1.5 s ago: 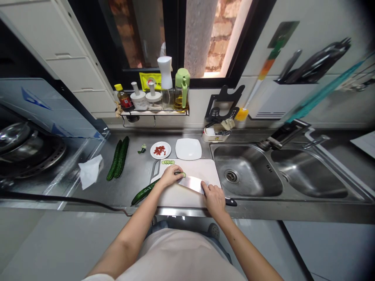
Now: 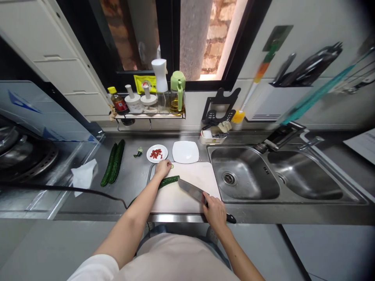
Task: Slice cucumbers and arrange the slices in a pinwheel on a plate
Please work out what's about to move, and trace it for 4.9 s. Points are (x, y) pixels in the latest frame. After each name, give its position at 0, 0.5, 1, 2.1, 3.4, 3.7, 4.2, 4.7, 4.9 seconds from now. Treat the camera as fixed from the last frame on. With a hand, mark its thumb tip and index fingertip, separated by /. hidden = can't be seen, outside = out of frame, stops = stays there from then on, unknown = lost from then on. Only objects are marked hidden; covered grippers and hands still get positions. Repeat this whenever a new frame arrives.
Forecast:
kitchen knife with black handle: (200, 195) (199, 195) (199, 195) (199, 195) (199, 189) (199, 188) (195, 189) (191, 188) (190, 187)
long cucumber with a cut end: (161, 183) (161, 183) (161, 183) (161, 183) (151, 190) stops
left hand: (171, 165)/(171, 165) (171, 166)/(170, 165) (170, 166)/(170, 165) (169, 167)/(170, 164) (175, 178)/(175, 177) (175, 180)/(175, 177) (176, 182)/(176, 178) (176, 180)/(176, 177) (178, 179)/(178, 176)
right hand: (206, 204)/(204, 193) (206, 203)/(203, 193) (206, 203)/(203, 193) (206, 204)/(203, 194) (203, 196)/(202, 193) (199, 194)/(197, 195) (195, 193)/(194, 196) (192, 192)/(191, 191) (191, 191)/(190, 191)

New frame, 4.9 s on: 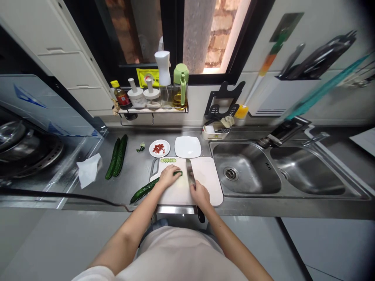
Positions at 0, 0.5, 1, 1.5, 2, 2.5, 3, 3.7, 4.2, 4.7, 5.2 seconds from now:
kitchen knife with black handle: (192, 181) (188, 179) (186, 178) (186, 178) (186, 178) (186, 177) (186, 178) (187, 181) (188, 188) (186, 184) (185, 185)
right hand: (193, 185)/(193, 184) (189, 182)/(188, 181) (187, 182)/(186, 179) (187, 182)/(186, 178) (187, 181)/(186, 178) (187, 181)/(185, 175) (187, 182)/(184, 175) (188, 185)/(185, 176) (189, 192)/(188, 192) (187, 188)/(186, 188) (186, 190)/(185, 189)

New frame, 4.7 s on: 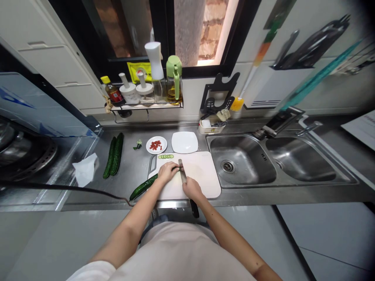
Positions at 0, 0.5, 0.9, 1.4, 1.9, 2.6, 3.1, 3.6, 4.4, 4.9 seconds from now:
long cucumber with a cut end: (152, 180) (152, 181) (151, 179) (151, 180) (149, 184) (148, 180) (146, 182) (147, 183) (149, 184) (145, 187)
right hand: (185, 183)/(185, 182) (185, 184)/(184, 183) (185, 185)/(184, 184) (183, 183)/(183, 183) (183, 180)/(182, 179) (184, 184)/(183, 183) (182, 177)/(182, 175) (183, 183)/(183, 183) (183, 181)/(182, 181) (183, 180)/(182, 179)

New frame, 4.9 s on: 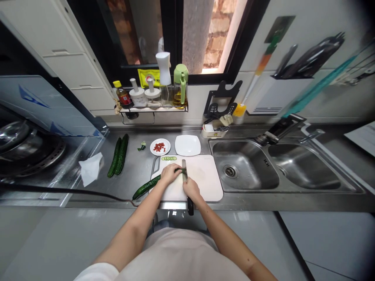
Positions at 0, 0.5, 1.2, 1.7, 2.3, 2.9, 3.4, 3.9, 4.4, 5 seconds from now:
kitchen knife with black handle: (185, 179) (187, 183) (195, 184) (203, 187) (204, 188) (203, 188) (204, 188) (203, 187) stops
long cucumber with a cut end: (155, 180) (155, 181) (155, 181) (160, 178) (165, 174) stops
thin cucumber slice: hidden hidden (187, 167) (186, 168) (186, 167) (185, 162) (173, 154) (177, 158) stops
left hand: (181, 170)/(182, 168) (181, 170)/(183, 169) (181, 170)/(183, 169) (181, 170)/(182, 168) (185, 169)/(188, 169) (188, 163)/(186, 161) (174, 152)/(172, 151) (176, 158)/(176, 157) (175, 157)/(177, 158) (174, 156)/(175, 155)
right hand: (186, 182)/(185, 182) (188, 187)/(186, 187) (198, 189)/(195, 186) (207, 193)/(205, 189) (207, 194)/(205, 193) (207, 194)/(204, 190) (207, 194)/(204, 192) (206, 193)/(204, 191) stops

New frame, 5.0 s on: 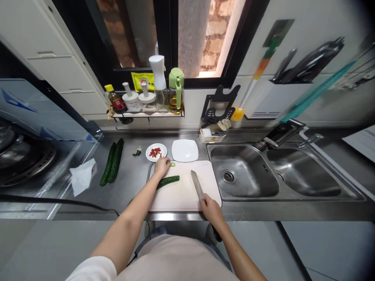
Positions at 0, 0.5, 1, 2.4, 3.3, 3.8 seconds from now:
kitchen knife with black handle: (200, 194) (200, 193) (200, 194) (188, 192) (187, 191) (186, 189)
long cucumber with a cut end: (159, 183) (159, 183) (159, 183) (151, 190) stops
left hand: (170, 162)/(171, 161) (172, 165)/(172, 165) (169, 162)/(169, 160) (177, 177)/(179, 177) stops
right hand: (203, 200)/(201, 199) (204, 200)/(201, 199) (203, 200)/(201, 199) (191, 196)/(189, 195) (190, 195)/(189, 194) (188, 193)/(187, 192)

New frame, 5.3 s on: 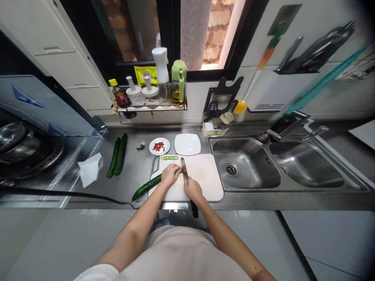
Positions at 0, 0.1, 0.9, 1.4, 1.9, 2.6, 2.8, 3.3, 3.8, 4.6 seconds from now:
right hand: (187, 182)/(186, 181) (187, 183)/(186, 182) (188, 186)/(186, 186) (191, 189)/(189, 188) (189, 188)/(187, 187) (187, 184)/(186, 185) (188, 187)/(186, 186) (187, 185)/(186, 185) (188, 189)/(187, 189) (187, 189)/(186, 189)

